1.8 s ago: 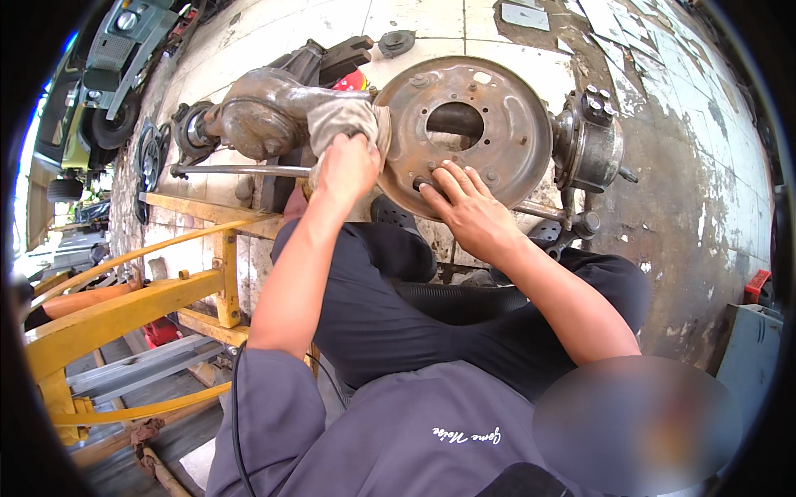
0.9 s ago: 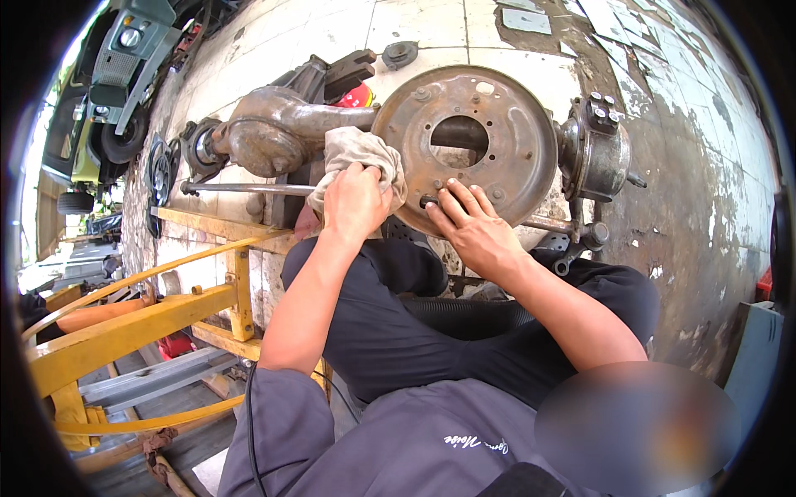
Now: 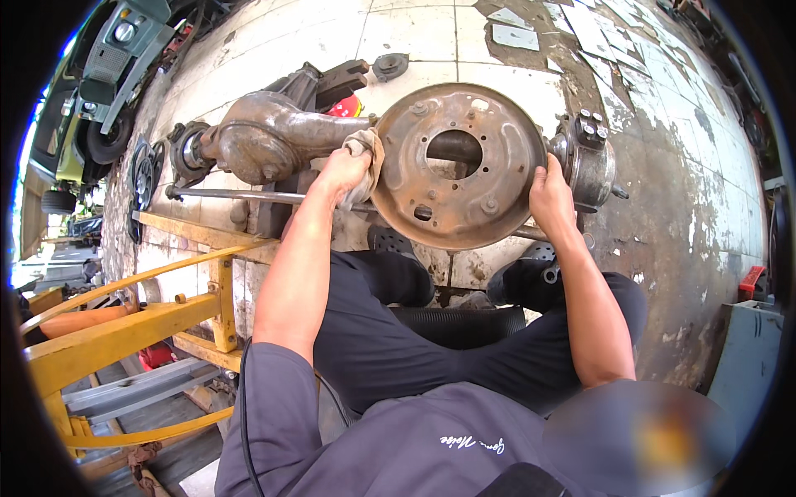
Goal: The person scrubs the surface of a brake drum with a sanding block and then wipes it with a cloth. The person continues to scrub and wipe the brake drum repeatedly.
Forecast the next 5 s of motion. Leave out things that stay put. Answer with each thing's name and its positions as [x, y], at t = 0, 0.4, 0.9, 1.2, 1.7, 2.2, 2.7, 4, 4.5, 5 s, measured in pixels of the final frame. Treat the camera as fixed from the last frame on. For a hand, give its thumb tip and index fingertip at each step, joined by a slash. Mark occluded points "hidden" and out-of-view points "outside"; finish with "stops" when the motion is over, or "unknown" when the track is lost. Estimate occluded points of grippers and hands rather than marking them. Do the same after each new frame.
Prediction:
round metal brake drum backing plate: [456, 164] [457, 164] [457, 161] [458, 159] [442, 133] [454, 48] [454, 153] [450, 163] stops
dirty beige cloth: [362, 165] [363, 160] [361, 158] [358, 158] [321, 154] [308, 154] [306, 152] [321, 189] stops
left hand: [372, 152]/[369, 159] [365, 150]/[364, 151] [365, 145]/[365, 146] [363, 138]/[353, 142] [324, 114]/[317, 132] [322, 113]/[318, 127] [323, 107]/[296, 120] [307, 148]/[304, 140] [312, 221]/[290, 215] [280, 236]/[275, 231]
right hand: [536, 170]/[547, 159] [539, 167]/[546, 151] [504, 199]/[496, 165] [453, 226]/[429, 200] [460, 163]/[430, 143] [520, 4]/[513, 1] [532, 165]/[527, 152] [548, 174]/[564, 137] [560, 170]/[569, 134] [561, 167]/[571, 128]

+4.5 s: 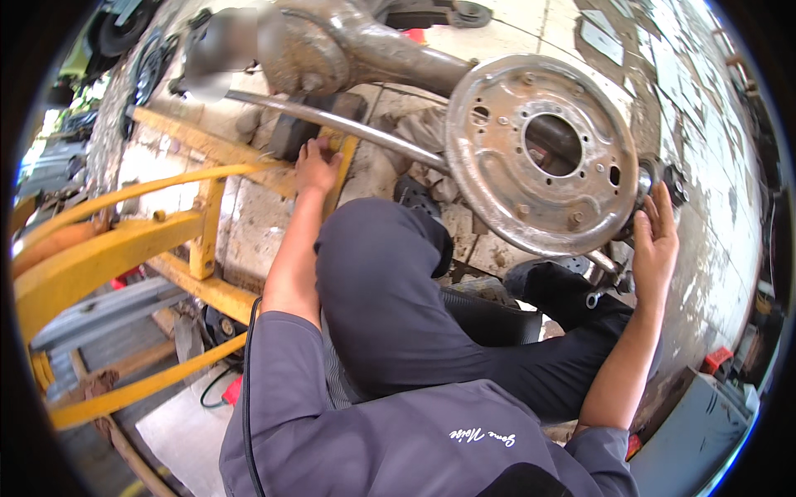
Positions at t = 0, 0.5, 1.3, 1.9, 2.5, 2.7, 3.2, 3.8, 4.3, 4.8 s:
reddish-brown sandpaper piece: [327, 149] [304, 165] [570, 95] [550, 96] [548, 92] [541, 94] [538, 95] [540, 94] [526, 91] [535, 92]
left hand: [337, 155]/[312, 142] [298, 165]/[293, 158] [566, 72]/[558, 73] [505, 31]/[467, 29] [495, 54]/[470, 57] [484, 77]/[462, 80] [491, 88]/[474, 86] [478, 83]/[462, 83] [473, 76]/[455, 80] [469, 77]/[452, 79]
right hand: [642, 213]/[659, 183] [649, 214]/[670, 183] [560, 164]/[599, 104] [577, 112]/[561, 84] [556, 107]/[554, 87] [555, 102]/[550, 94] [561, 106]/[542, 94] [558, 100]/[543, 92] [553, 101]/[537, 91] [551, 99]/[539, 91]

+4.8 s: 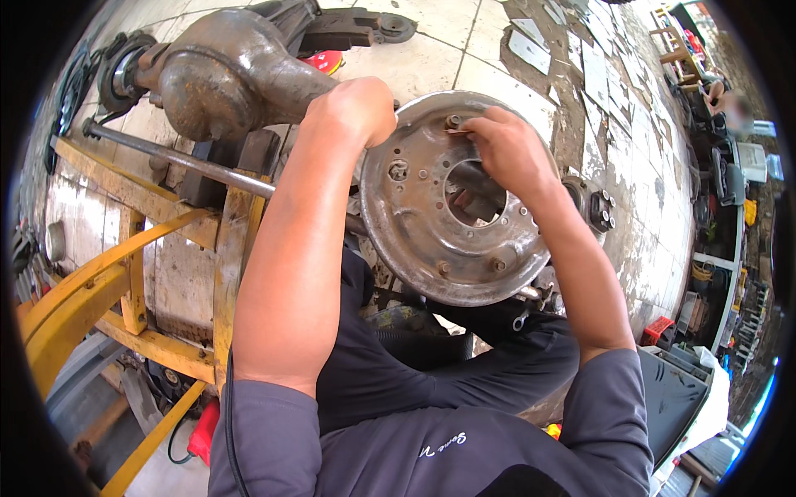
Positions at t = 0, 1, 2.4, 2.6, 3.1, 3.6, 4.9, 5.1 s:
right hand: [475, 137]/[462, 129] [467, 132]/[452, 117] [470, 135]/[455, 126] [465, 129]/[449, 117] [477, 136]/[462, 128] [486, 138]/[471, 133] [484, 136]/[466, 128] [472, 139]/[454, 131]

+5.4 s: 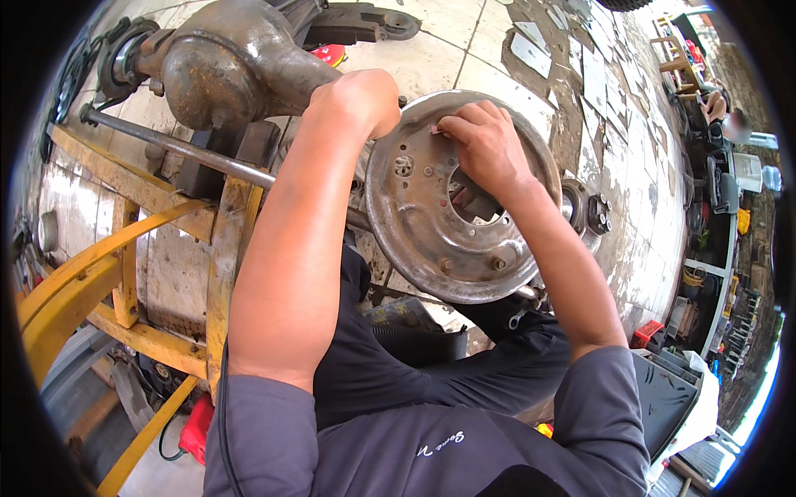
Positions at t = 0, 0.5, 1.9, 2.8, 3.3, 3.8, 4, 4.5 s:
reddish-brown sandpaper piece: [438, 129] [459, 130] [445, 127] [448, 129] [448, 130] [458, 129] [447, 129] [452, 129]
right hand: [460, 139]/[442, 127] [478, 132]/[460, 124] [456, 134]/[449, 122] [469, 132]/[451, 125] [470, 136]/[454, 129] [468, 124]/[457, 120] [456, 124]/[449, 121] [460, 126]/[451, 124]

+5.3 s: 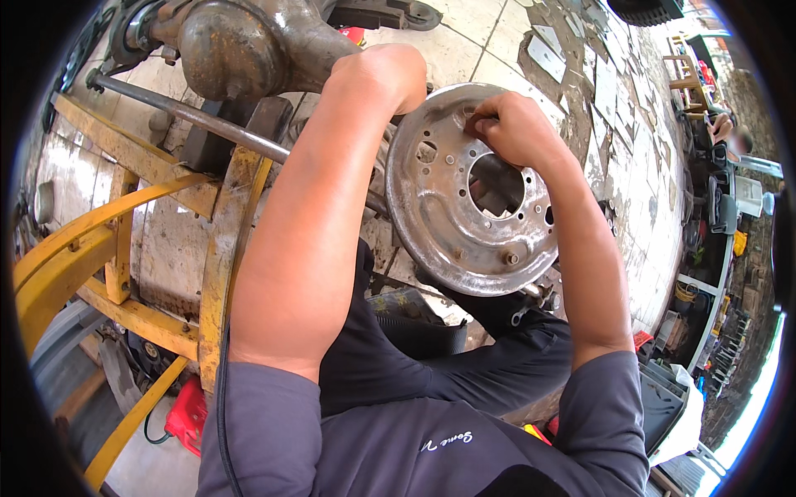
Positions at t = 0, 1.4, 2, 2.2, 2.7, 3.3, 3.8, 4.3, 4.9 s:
reddish-brown sandpaper piece: [474, 128] [476, 125] [460, 124] [486, 127] [508, 147] [498, 144] [492, 135] [494, 137] [494, 127]
right hand: [485, 128]/[475, 126] [486, 119]/[475, 114] [485, 137]/[470, 125] [501, 138]/[483, 125] [508, 122]/[504, 117] [499, 111]/[497, 118] [500, 106]/[498, 111] [498, 110]/[496, 116] [497, 137]/[496, 119]

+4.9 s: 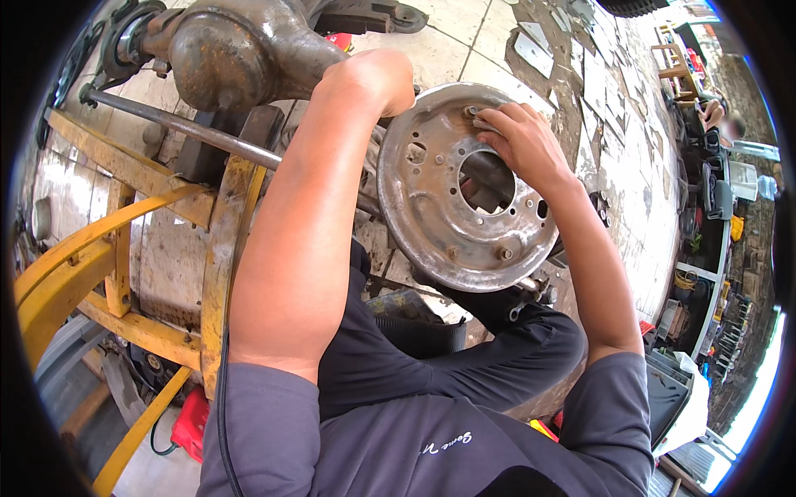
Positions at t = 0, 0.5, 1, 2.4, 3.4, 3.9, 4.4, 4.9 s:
reddish-brown sandpaper piece: [483, 124] [480, 121] [478, 123] [487, 122] [468, 134] [458, 128] [511, 149] [527, 118]
left hand: [398, 105]/[389, 82] [397, 104]/[387, 82] [395, 103]/[385, 81] [393, 105]/[388, 90] [396, 103]/[386, 80] [399, 102]/[390, 81] [512, 137]/[496, 133] [542, 95]/[520, 83]
right hand: [485, 134]/[483, 116] [492, 130]/[481, 125] [494, 132]/[484, 127] [496, 125]/[486, 120] [467, 125]/[466, 117] [464, 118]/[461, 111] [533, 112]/[526, 114] [550, 83]/[526, 80]

